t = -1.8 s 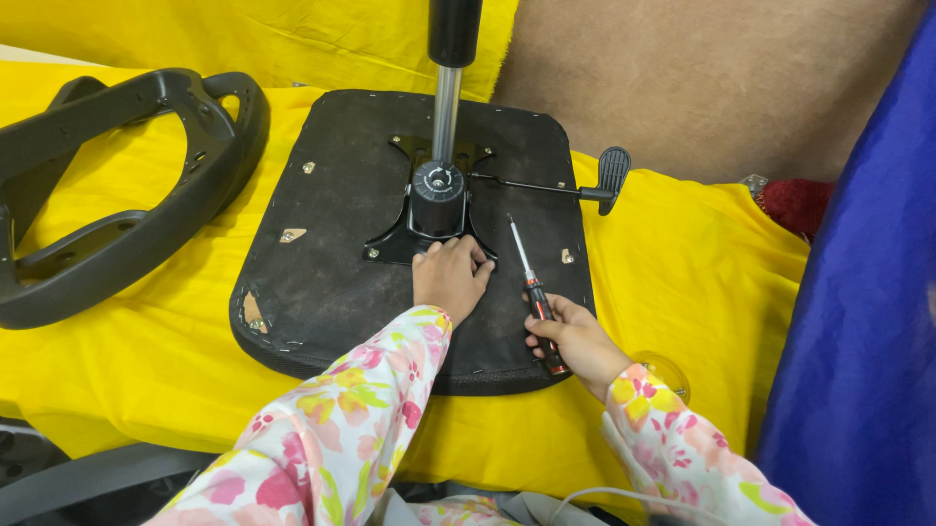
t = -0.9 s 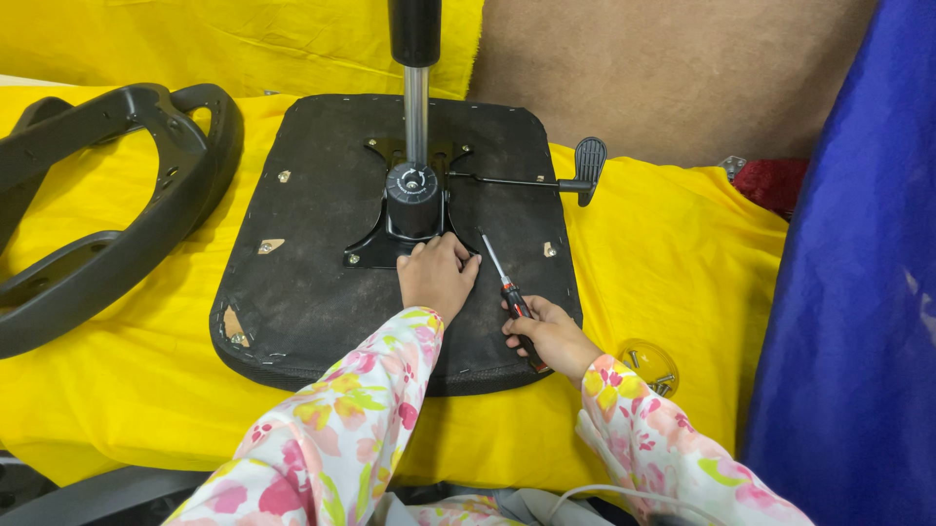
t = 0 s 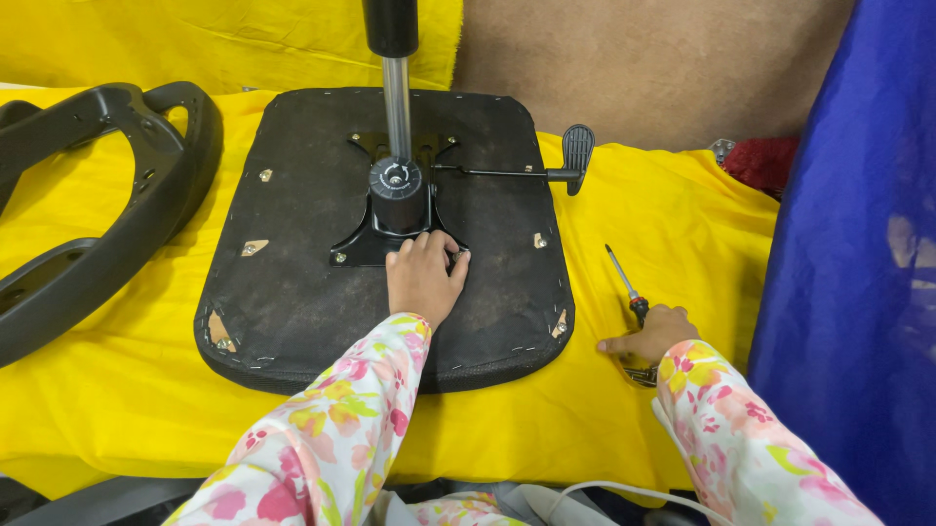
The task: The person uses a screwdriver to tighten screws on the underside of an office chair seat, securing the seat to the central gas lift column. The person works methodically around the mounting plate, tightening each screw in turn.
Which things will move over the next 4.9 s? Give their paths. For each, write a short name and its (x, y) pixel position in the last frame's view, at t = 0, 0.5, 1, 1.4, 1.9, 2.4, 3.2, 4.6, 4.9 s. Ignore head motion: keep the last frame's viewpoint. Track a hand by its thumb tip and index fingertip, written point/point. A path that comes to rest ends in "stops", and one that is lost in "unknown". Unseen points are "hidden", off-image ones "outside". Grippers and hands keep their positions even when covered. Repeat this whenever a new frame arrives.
screwdriver with red and black handle: (636, 301) (631, 316) (609, 276) (599, 266) (523, 223) (494, 197) (479, 196) stops
small clear dish of screws: (641, 364) (633, 357) (609, 317) (603, 309) (587, 310) stops
left hand: (466, 254)/(451, 254) (464, 254)/(453, 251) (466, 256)/(453, 253) (466, 257)/(453, 257) (467, 267)/(459, 246) (464, 271)/(458, 245) stops
right hand: (602, 347)/(654, 332) (614, 372)/(644, 344) (595, 332)/(621, 309) (589, 310)/(616, 285) (534, 237)/(538, 216) (497, 175)/(519, 149) (469, 167)/(483, 154) (474, 197)/(468, 161) (463, 187)/(477, 154)

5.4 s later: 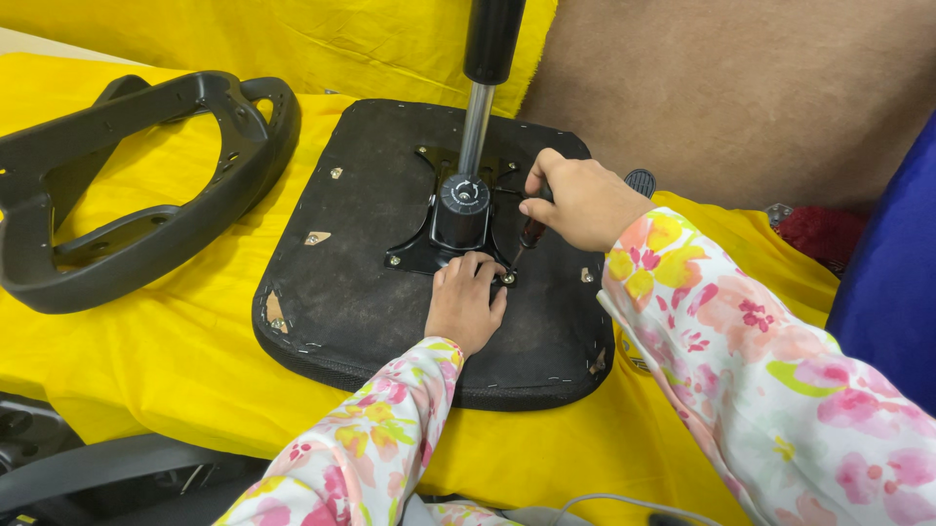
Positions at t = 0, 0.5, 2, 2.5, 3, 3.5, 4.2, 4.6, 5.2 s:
right hand: (522, 211)/(536, 186) (520, 212)/(530, 184) (524, 221)/(523, 194) (526, 223)/(521, 197) (527, 223)/(526, 192) (532, 214)/(539, 193) (536, 226)/(538, 196) (537, 217)/(543, 192) (535, 225)/(536, 192)

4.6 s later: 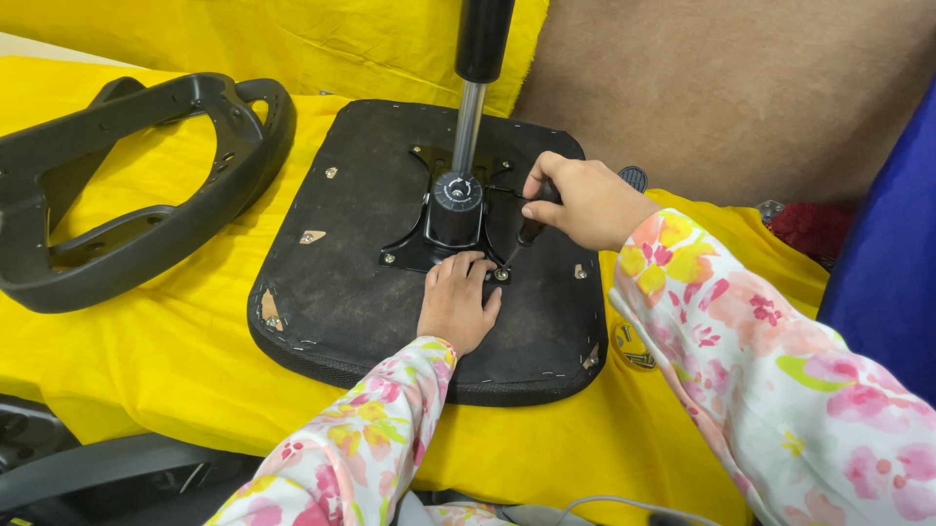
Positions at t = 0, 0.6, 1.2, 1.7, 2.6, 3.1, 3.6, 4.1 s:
right hand: (531, 214)/(537, 190) (529, 222)/(529, 190) (528, 225)/(527, 190) (520, 227)/(516, 189) (530, 224)/(527, 189) (532, 228)/(522, 193) (531, 232)/(517, 198) (523, 234)/(512, 199)

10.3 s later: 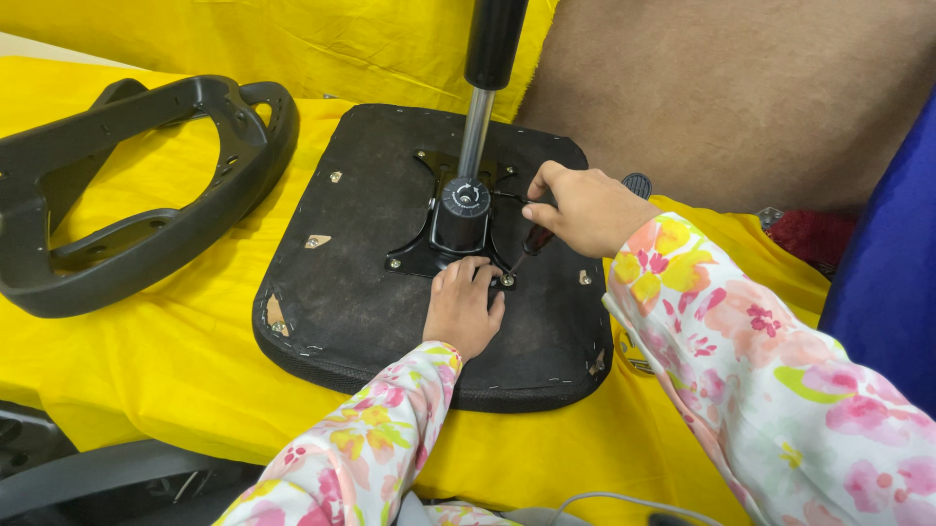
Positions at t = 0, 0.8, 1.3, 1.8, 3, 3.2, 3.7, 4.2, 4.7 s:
screwdriver with red and black handle: (537, 237) (537, 239) (542, 243) (540, 240) (542, 245) (540, 245) (585, 280) (563, 288) (554, 293)
left hand: (502, 296)/(497, 273) (500, 296)/(494, 273) (500, 296)/(496, 273) (500, 295)/(495, 273) (501, 295)/(496, 271) (501, 295)/(496, 272) (501, 292)/(497, 271) (511, 283)/(502, 274) (503, 277)/(503, 269)
right hand: (527, 214)/(538, 197) (543, 239)/(531, 207) (544, 233)/(541, 203) (534, 222)/(546, 202) (535, 229)/(545, 212) (552, 250)/(537, 222) (619, 303)/(602, 279) (557, 307)/(556, 303) (550, 314)/(546, 307)

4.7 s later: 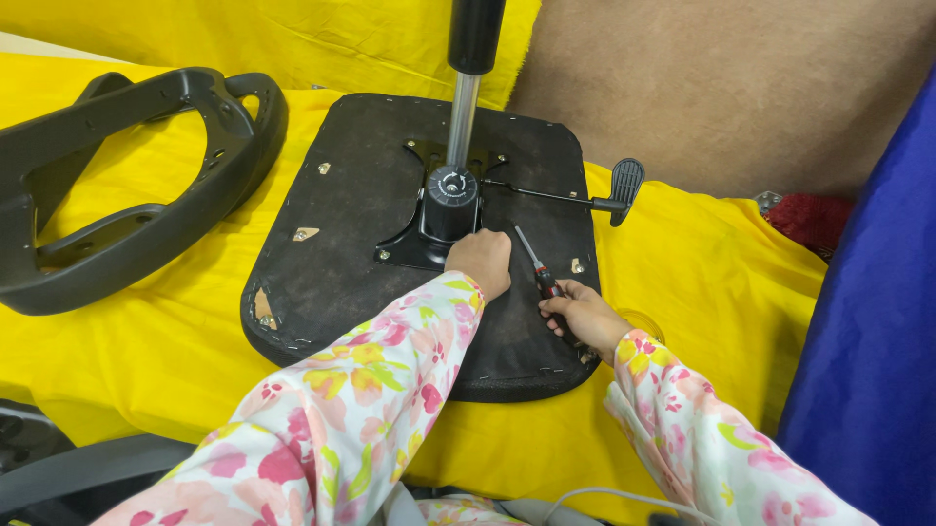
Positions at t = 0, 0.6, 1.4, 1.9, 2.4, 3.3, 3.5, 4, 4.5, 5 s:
screwdriver with red and black handle: (547, 283) (545, 283) (546, 283) (546, 282) (549, 281) (572, 273) (579, 274) (679, 304) (680, 330) (678, 308)
small metal screw: hidden hidden hidden hidden (504, 271) (527, 299) (532, 297) hidden hidden hidden
left hand: (495, 269)/(495, 261) (501, 275)/(494, 262) (504, 270)/(498, 266) (504, 274)/(499, 266) (507, 267)/(502, 265) (530, 306)/(521, 295) (533, 310)/(517, 292) (526, 305)/(519, 304) stops
right hand: (544, 305)/(540, 298) (543, 306)/(540, 296) (544, 305)/(541, 297) (544, 306)/(541, 298) (546, 300)/(545, 298) (535, 303)/(551, 292) (541, 300)/(560, 296) (633, 314)/(654, 315) (640, 341)/(659, 343) (644, 311)/(653, 320)

